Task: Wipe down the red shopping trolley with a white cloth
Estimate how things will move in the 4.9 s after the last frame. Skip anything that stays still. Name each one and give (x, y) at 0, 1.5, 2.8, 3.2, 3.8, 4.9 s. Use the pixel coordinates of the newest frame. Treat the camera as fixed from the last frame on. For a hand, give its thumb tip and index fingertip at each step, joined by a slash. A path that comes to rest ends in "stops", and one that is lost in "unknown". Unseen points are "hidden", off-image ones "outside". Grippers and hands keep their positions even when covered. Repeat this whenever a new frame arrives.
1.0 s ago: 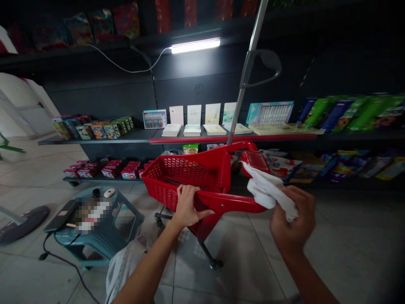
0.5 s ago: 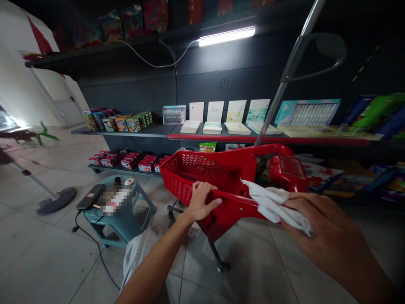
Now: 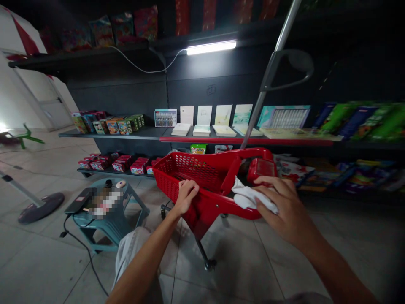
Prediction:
red shopping trolley: (206, 182) (228, 188) (211, 183) (202, 183) (192, 179) (205, 178)
white cloth: (252, 197) (279, 130) (249, 167) (230, 168) (210, 168) (230, 175)
left hand: (199, 187)/(198, 193) (205, 178)/(203, 177) (184, 171)/(190, 167) (174, 167)/(181, 164) (154, 159)/(158, 153) (169, 164)/(167, 173)
right hand: (256, 197)/(250, 191) (325, 104)/(297, 120) (273, 146)/(256, 162) unknown

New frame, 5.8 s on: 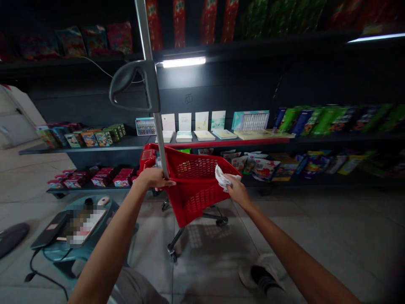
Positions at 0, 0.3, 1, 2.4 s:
red shopping trolley: (193, 184) (196, 182) (199, 180) (203, 178)
white cloth: (224, 178) (183, 186) (221, 185) (185, 221)
left hand: (174, 185)/(164, 187) (178, 181)/(167, 186) (182, 177)/(171, 178) (185, 175)/(169, 176)
right hand: (227, 185)/(219, 175) (186, 191)/(184, 181) (225, 189)/(220, 182) (191, 217)/(183, 212)

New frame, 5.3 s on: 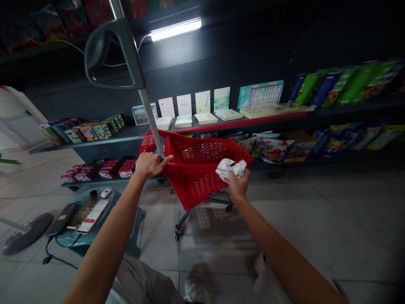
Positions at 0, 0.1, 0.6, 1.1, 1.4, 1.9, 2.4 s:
red shopping trolley: (196, 169) (197, 169) (202, 172) (200, 171) (194, 172) (185, 175) (183, 177)
white cloth: hidden (241, 164) (257, 164) (238, 180) (227, 187) (247, 175) (215, 230)
left hand: (171, 157)/(157, 167) (171, 158)/(157, 166) (163, 156)/(156, 159) (164, 162)/(140, 165) (192, 174)/(169, 176) (171, 178)/(155, 176) (165, 177)/(152, 174)

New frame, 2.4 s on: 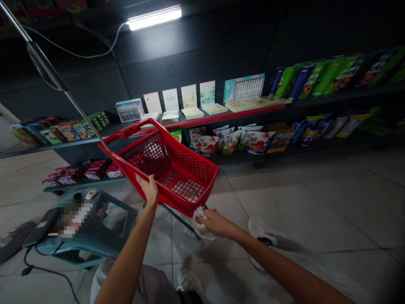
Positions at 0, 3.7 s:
red shopping trolley: (170, 173) (195, 182)
white cloth: (201, 223) (221, 165)
left hand: (151, 175)/(137, 173) (168, 170)/(167, 167)
right hand: (200, 219)/(199, 217) (227, 173)/(220, 161)

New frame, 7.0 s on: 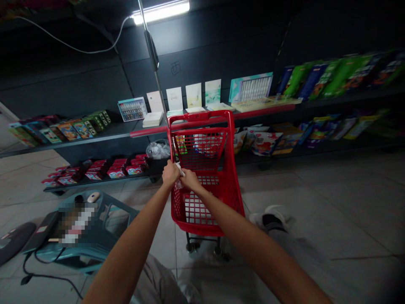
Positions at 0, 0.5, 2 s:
red shopping trolley: (204, 177) (203, 177) (202, 186)
white cloth: (179, 176) (181, 183) (177, 152)
left hand: (174, 165)/(174, 165) (174, 164)/(174, 164) (171, 174)/(171, 172)
right hand: (181, 180)/(178, 177) (179, 176)/(180, 176) (180, 152)/(176, 147)

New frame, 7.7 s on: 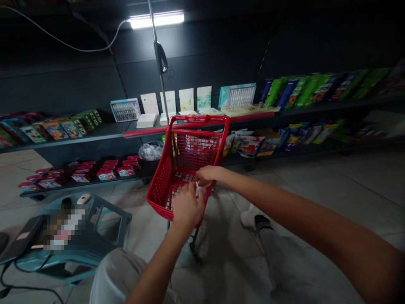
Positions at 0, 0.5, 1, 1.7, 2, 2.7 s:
red shopping trolley: (189, 173) (191, 170) (191, 170) (200, 168) (207, 166) (215, 159)
white cloth: (200, 189) (200, 185) (212, 162) (223, 157) (226, 158) (205, 170)
left hand: (198, 187)/(195, 187) (205, 202)/(200, 206) (186, 203)/(181, 214) (174, 191)/(171, 202) (176, 186)/(173, 196) (178, 181)/(176, 191)
right hand: (200, 187)/(200, 186) (202, 178)/(201, 180) (215, 156)/(214, 157) (227, 151)/(227, 152) (228, 155)/(228, 154) (213, 175)/(201, 169)

